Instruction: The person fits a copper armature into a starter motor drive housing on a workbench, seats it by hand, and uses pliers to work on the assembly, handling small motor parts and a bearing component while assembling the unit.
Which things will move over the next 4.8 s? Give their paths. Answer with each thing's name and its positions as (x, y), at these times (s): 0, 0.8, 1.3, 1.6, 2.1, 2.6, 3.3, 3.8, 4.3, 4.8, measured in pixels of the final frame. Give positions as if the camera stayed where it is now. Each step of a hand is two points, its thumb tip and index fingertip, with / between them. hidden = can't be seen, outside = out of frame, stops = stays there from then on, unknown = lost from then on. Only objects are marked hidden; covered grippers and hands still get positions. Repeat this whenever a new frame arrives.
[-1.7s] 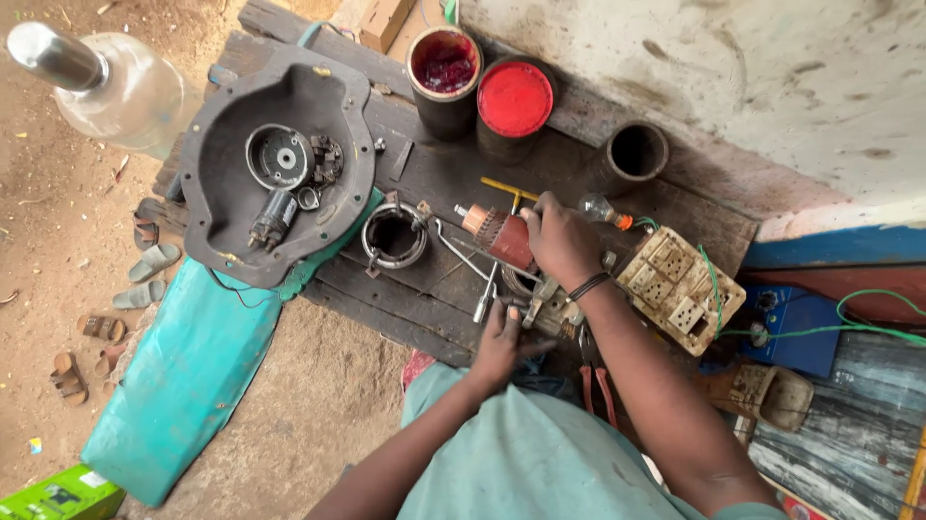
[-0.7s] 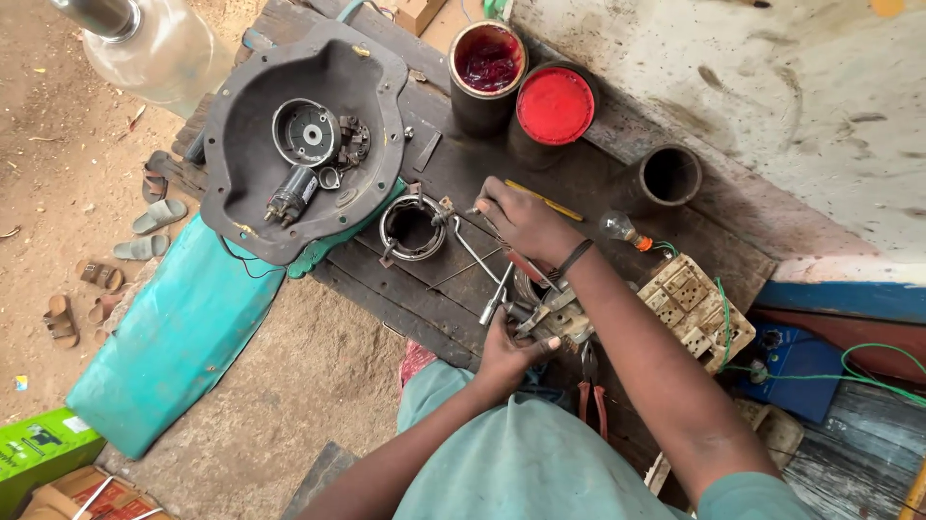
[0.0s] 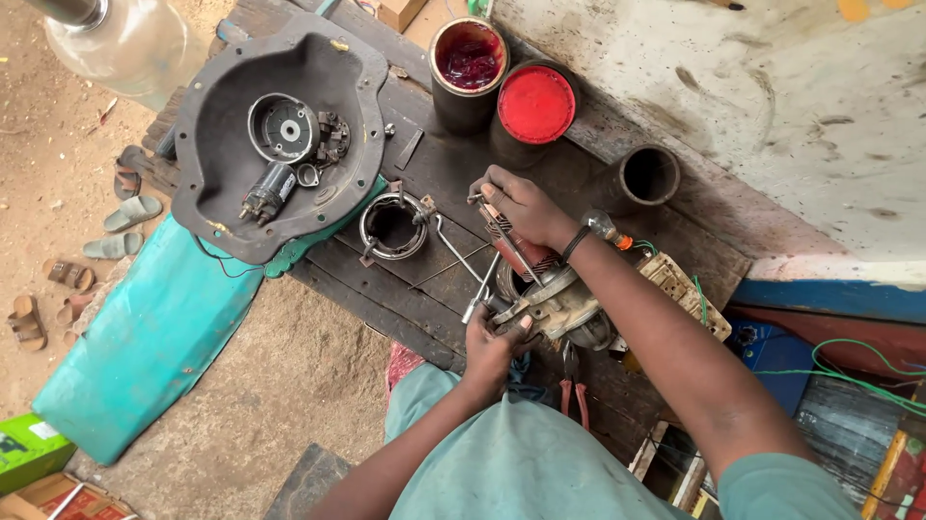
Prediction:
starter motor armature and drive housing assembly: (541, 279) (541, 274) (546, 276) (547, 274) (537, 278) (537, 274) (534, 272) (535, 282) (568, 256) (571, 246)
left hand: (525, 318)/(512, 301) (527, 316)/(510, 301) (526, 319)/(513, 307) (530, 322)/(515, 303) (508, 313)/(504, 304) (483, 292)/(501, 292) (502, 293)/(504, 292) (510, 303)/(502, 306) (529, 264)/(512, 255) (533, 247)/(513, 240)
right hand: (481, 187)/(481, 196) (463, 190)/(473, 192) (471, 187)/(484, 187) (493, 177)/(504, 180) (478, 184)/(492, 185) (488, 182)/(501, 186) (481, 185)/(491, 186) (510, 170)/(512, 177) (630, 150)/(624, 149) (654, 139)/(640, 139)

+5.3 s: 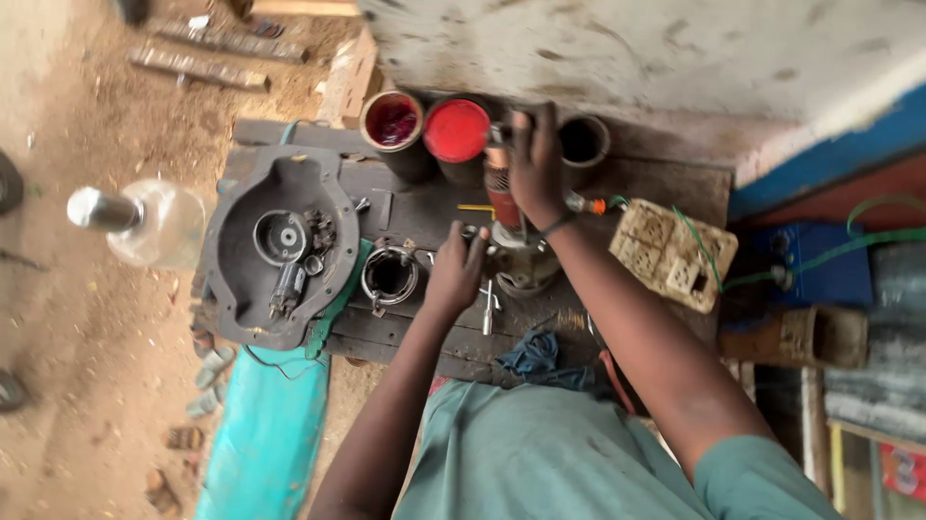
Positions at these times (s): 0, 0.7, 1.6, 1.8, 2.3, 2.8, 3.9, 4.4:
starter motor armature and drive housing assembly: (512, 224) (517, 208) (519, 204) (522, 203) (526, 206) (537, 210) (537, 204) (542, 201)
left hand: (488, 235)/(470, 232) (489, 223)/(481, 235) (496, 220)/(482, 214) (503, 222)/(486, 223) (507, 226)/(494, 223) (511, 228)/(496, 223) (511, 235)/(505, 228) (510, 238)/(515, 230)
right hand: (519, 115)/(523, 110) (526, 111)/(529, 113) (532, 123)/(537, 115) (536, 117)/(545, 107) (535, 117)/(539, 115) (561, 132)/(564, 124) (552, 133)/(558, 129) (581, 186)/(592, 184)

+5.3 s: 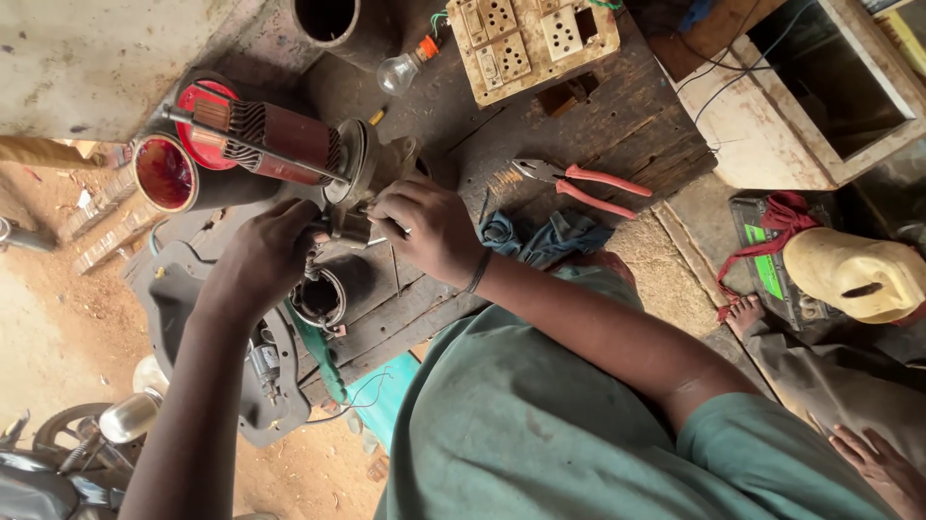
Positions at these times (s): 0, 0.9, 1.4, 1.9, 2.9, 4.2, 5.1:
starter motor armature and drive housing assembly: (321, 156) (316, 159) (314, 169) (308, 179) (331, 177) (327, 182) (338, 186)
left hand: (310, 233)/(314, 222) (309, 245)/(315, 228) (312, 250)/(317, 231) (315, 258)/(318, 231) (343, 231)/(335, 225) (361, 248)/(330, 231) (373, 256)/(344, 237)
right hand: (376, 220)/(380, 214) (372, 226)/(376, 227) (369, 230)/(377, 230) (370, 240)/(370, 238) (382, 242)/(371, 236) (369, 234)/(372, 228) (386, 222)/(389, 147)

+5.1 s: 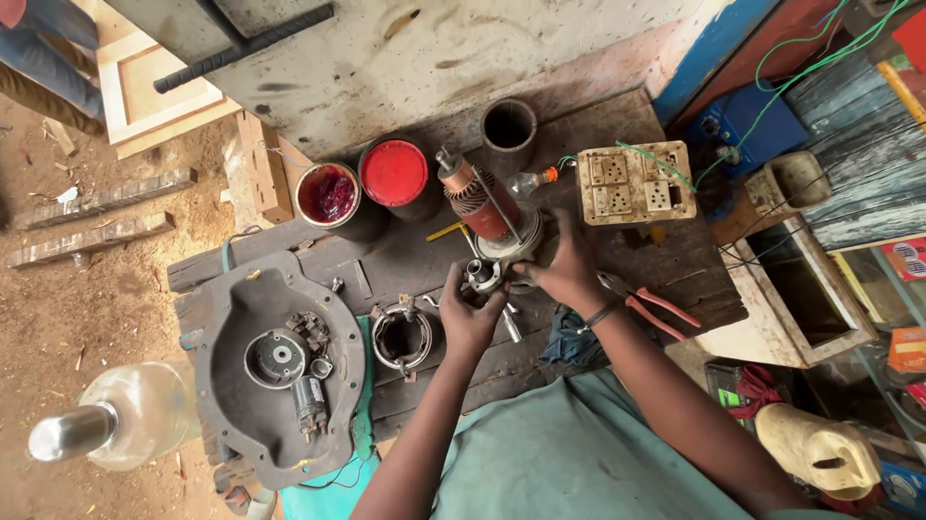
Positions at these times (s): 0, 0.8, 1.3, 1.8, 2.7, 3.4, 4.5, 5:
red-handled pliers: (641, 300) (640, 298) (645, 297) (592, 297) (564, 288) (564, 288) (601, 278) (609, 288)
right hand: (514, 264)/(546, 210) (639, 320)/(657, 294) (658, 318)/(656, 302) (617, 328)/(620, 308) (589, 322)/(599, 307) (588, 314)/(601, 303) (626, 304)/(640, 315) (610, 294)/(622, 293)

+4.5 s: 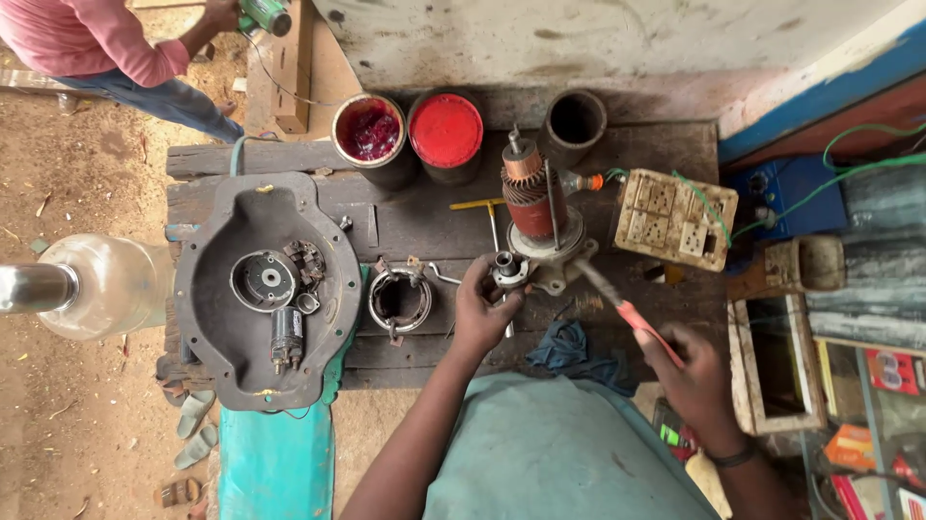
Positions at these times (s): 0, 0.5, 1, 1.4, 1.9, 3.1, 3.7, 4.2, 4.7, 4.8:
starter motor armature and drive housing assembly: (540, 224) (545, 225) (543, 224) (572, 259) (576, 265) (552, 276) (562, 267) (561, 266) (552, 265) (553, 267)
red-handled pliers: (625, 309) (622, 317) (636, 331) stops
left hand: (524, 293)/(515, 260) (533, 288)/(517, 256) (538, 288)/(520, 263) (562, 322)/(553, 306) (547, 321)/(535, 291) (540, 255)/(534, 227) (589, 285)/(546, 234) (541, 266)/(532, 233) (529, 260)/(523, 238) (532, 262)/(525, 240)
right hand: (639, 341)/(648, 355) (617, 322)/(628, 324) (519, 221)/(556, 153) (561, 282)/(583, 214) (558, 287)/(598, 226) (572, 234)/(567, 243) (569, 238)/(566, 246) (574, 233)/(572, 243) (567, 237)/(567, 245) (568, 242)/(567, 245)

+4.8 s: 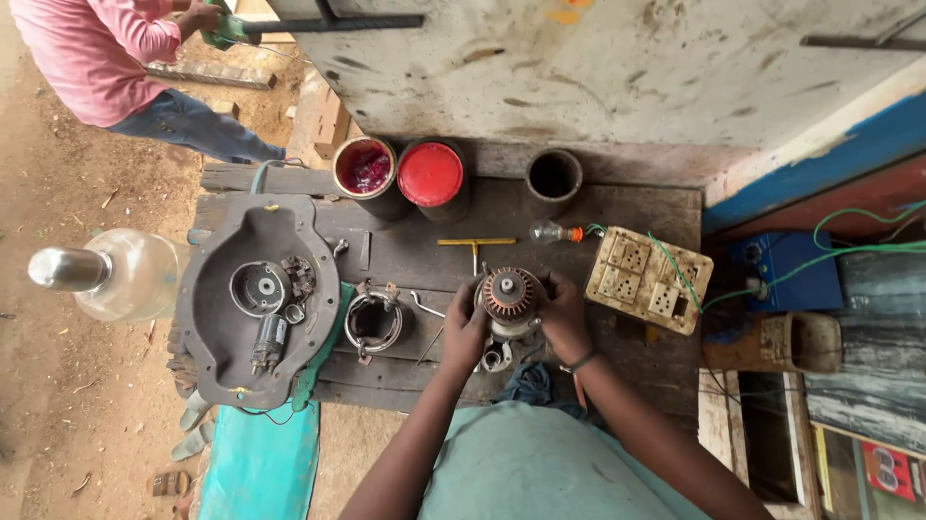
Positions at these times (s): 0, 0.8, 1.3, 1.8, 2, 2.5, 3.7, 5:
left hand: (488, 298)/(486, 277) (487, 312)/(485, 288) (484, 311)/(481, 287) (486, 310)/(480, 288) (487, 314)/(480, 290) (486, 317)/(479, 288) (494, 324)/(485, 262) (499, 322)/(481, 270)
right hand: (527, 285)/(528, 287) (525, 363)/(520, 367) (501, 355)/(500, 354) (484, 371)/(491, 352) (485, 373)/(494, 353) (489, 374)/(493, 353) (524, 358)/(511, 339) (523, 361)/(519, 344)

